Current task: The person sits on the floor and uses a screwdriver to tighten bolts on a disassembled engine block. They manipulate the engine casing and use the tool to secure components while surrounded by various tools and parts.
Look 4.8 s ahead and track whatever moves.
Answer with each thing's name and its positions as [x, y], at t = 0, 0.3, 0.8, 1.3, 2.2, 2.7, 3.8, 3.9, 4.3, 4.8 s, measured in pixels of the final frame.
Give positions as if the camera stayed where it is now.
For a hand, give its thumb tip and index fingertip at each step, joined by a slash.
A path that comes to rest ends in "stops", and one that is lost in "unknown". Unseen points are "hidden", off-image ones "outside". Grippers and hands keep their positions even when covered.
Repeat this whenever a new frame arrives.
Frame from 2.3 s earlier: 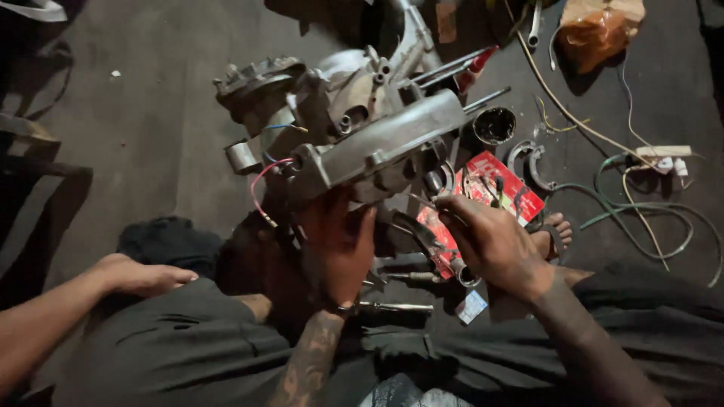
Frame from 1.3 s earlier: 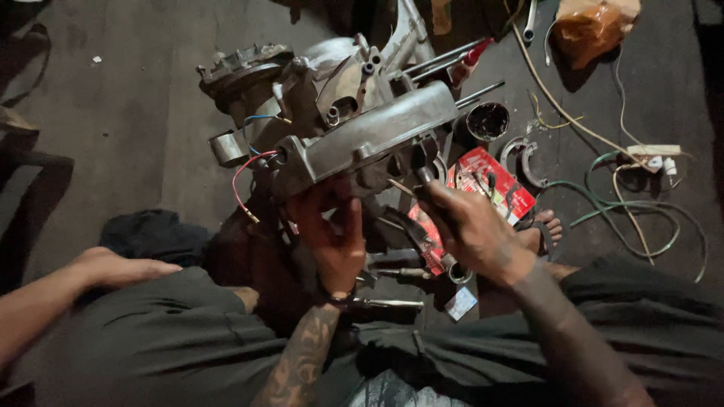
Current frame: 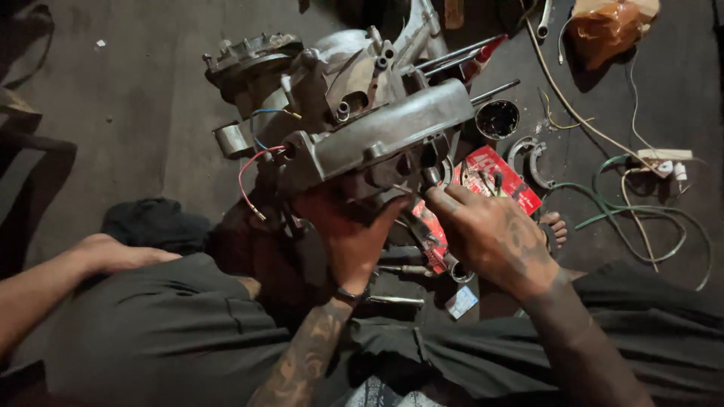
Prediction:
screwdriver: [430, 203] [423, 199] [424, 193] [426, 196] [417, 195] [420, 189] [450, 216] [451, 220] [451, 228] [429, 201]
left hand: [394, 206]/[349, 179] [392, 204]/[346, 178] [394, 203]/[345, 176] [393, 205]/[342, 179] [394, 199]/[350, 175] [392, 198]/[349, 174] [365, 194]/[341, 185] [363, 194]/[350, 188] [356, 193]/[333, 190] [370, 193]/[342, 185]
right hand: [452, 224]/[431, 212] [441, 215]/[420, 207] [438, 209]/[425, 204] [435, 205]/[428, 200] [428, 214]/[422, 211] [426, 211]/[421, 200] [454, 234]/[449, 216] [452, 232]/[446, 218] [455, 243]/[449, 230] [432, 216]/[417, 191]

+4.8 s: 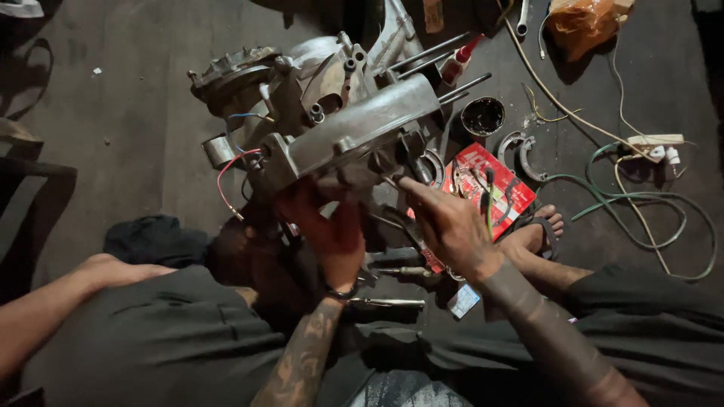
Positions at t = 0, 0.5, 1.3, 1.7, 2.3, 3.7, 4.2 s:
left hand: [354, 191]/[326, 185] [385, 210]/[358, 192] [381, 208]/[352, 185] [381, 198]/[340, 178] [385, 193]/[345, 174] [377, 193]/[335, 176] [375, 190]/[343, 174]
right hand: [416, 210]/[399, 186] [409, 210]/[398, 195] [414, 214]/[398, 194] [414, 212]/[402, 194] [406, 210]/[396, 203] [411, 216]/[402, 199] [414, 207]/[400, 186]

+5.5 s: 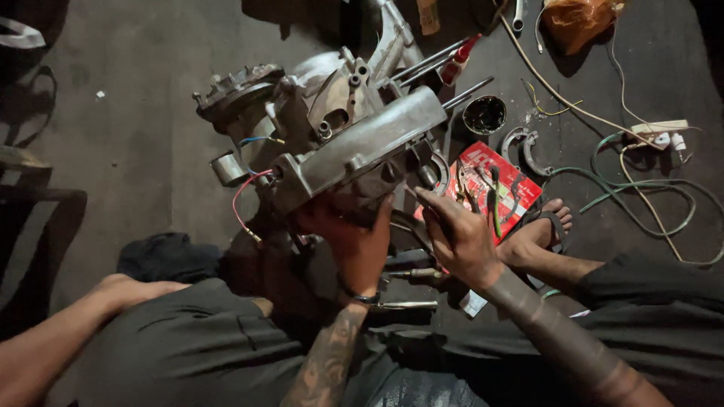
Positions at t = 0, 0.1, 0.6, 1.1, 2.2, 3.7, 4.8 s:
screwdriver: [425, 203] [423, 204] [421, 208] [417, 190] [423, 215] [424, 199] [418, 196]
left hand: [389, 202]/[327, 190] [386, 204]/[333, 189] [388, 199]/[343, 178] [386, 200]/[357, 180] stops
right hand: [429, 216]/[415, 192] [425, 216]/[414, 191] [419, 213]/[414, 194] [414, 194]/[415, 187] [422, 203]/[427, 196] [420, 195]/[425, 190] [421, 196]/[429, 193]

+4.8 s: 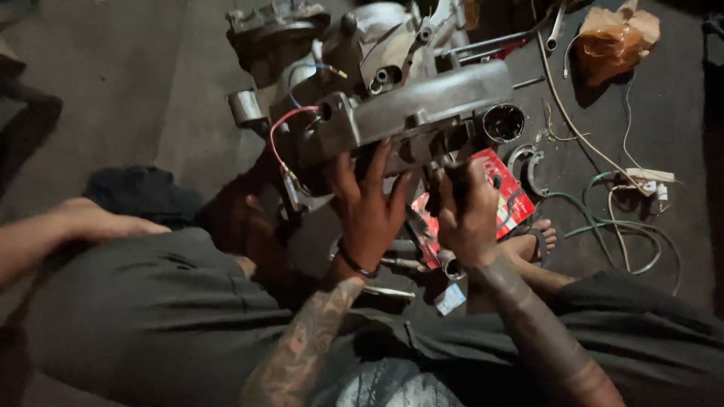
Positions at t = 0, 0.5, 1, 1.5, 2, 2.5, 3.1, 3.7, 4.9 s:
grey metal engine block: [374, 90] [373, 89] [377, 91] [370, 86] [384, 89] [392, 98] stops
screwdriver: [441, 179] [438, 177] [442, 171] [427, 183] [485, 199] [503, 234] [461, 227] [435, 211] [457, 204]
left hand: [407, 176]/[388, 145] [408, 174]/[388, 143] [407, 176]/[386, 145] [400, 174]/[377, 144] [421, 206]/[388, 188] [464, 279]/[468, 252] [452, 253]/[455, 234] [436, 197]/[440, 179] [472, 186]/[463, 216]
right hand: [444, 180]/[452, 178] [441, 179]/[449, 182] [441, 168]/[446, 174] [429, 203]/[427, 189] [493, 195]/[484, 183] [509, 219]/[502, 202] [465, 253]/[465, 228] [433, 252]/[447, 220] [455, 237]/[458, 207]

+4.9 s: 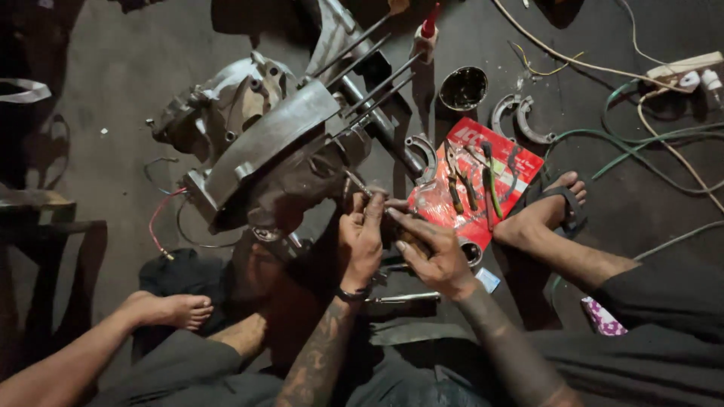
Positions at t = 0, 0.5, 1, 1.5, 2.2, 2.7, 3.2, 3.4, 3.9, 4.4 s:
screwdriver: [385, 209] [373, 207] [371, 205] [372, 196] [367, 193] [367, 196] [361, 194] [363, 199] [366, 196] [365, 192]
left hand: [388, 188]/[397, 218] [389, 194]/[390, 197] [377, 196]/[394, 206] [368, 185]/[381, 179] [371, 181]/[382, 185] [367, 189]/[378, 194] stops
right hand: [397, 242]/[389, 212] [387, 242]/[379, 211] [386, 241]/[381, 211] [387, 224]/[376, 192] [383, 231]/[370, 193] [387, 236]/[370, 200] [379, 238]/[367, 202] [374, 239]/[364, 198] [379, 236]/[371, 198] [378, 232]/[372, 196]

